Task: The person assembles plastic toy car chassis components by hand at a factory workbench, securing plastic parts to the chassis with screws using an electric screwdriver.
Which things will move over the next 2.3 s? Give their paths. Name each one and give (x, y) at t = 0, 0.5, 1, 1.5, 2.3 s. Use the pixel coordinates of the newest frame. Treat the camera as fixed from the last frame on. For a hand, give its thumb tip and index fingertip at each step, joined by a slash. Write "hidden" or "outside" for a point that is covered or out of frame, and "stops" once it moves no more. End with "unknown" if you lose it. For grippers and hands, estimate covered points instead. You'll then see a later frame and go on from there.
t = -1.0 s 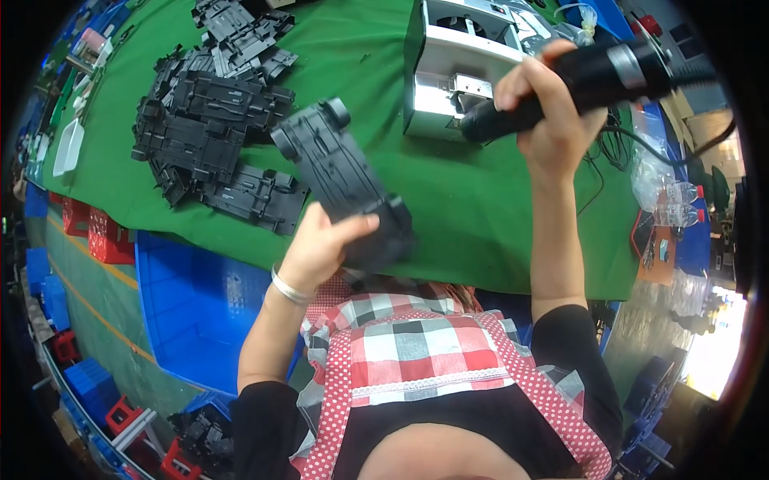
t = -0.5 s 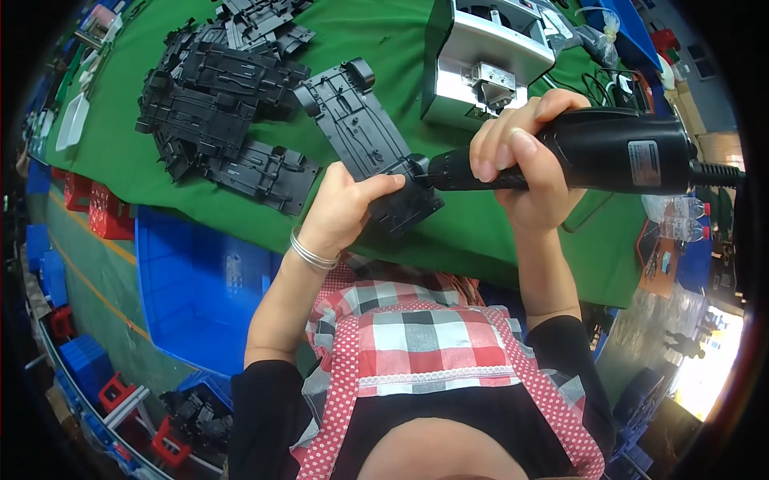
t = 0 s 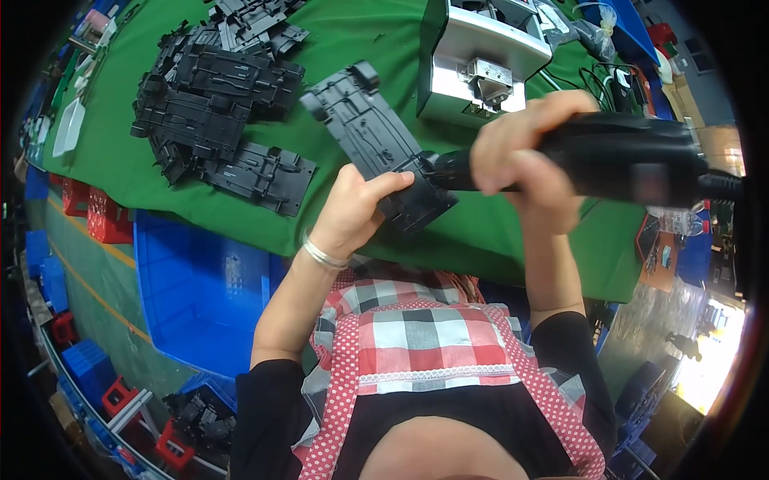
black toy car chassis with wheels: (377, 146) (356, 145) (348, 112) (373, 141) (502, 177)
black electric screwdriver: (577, 161) (602, 96) (574, 156) (600, 195) (552, 168)
left hand: (409, 177)/(412, 164) (394, 170)/(398, 165) (403, 146)/(401, 151) (417, 176)/(420, 174) (247, 435)/(233, 430)
right hand: (509, 154)/(531, 107) (560, 69)/(576, 57) (489, 136)/(525, 108) (537, 205)/(562, 160) (548, 181)/(530, 160)

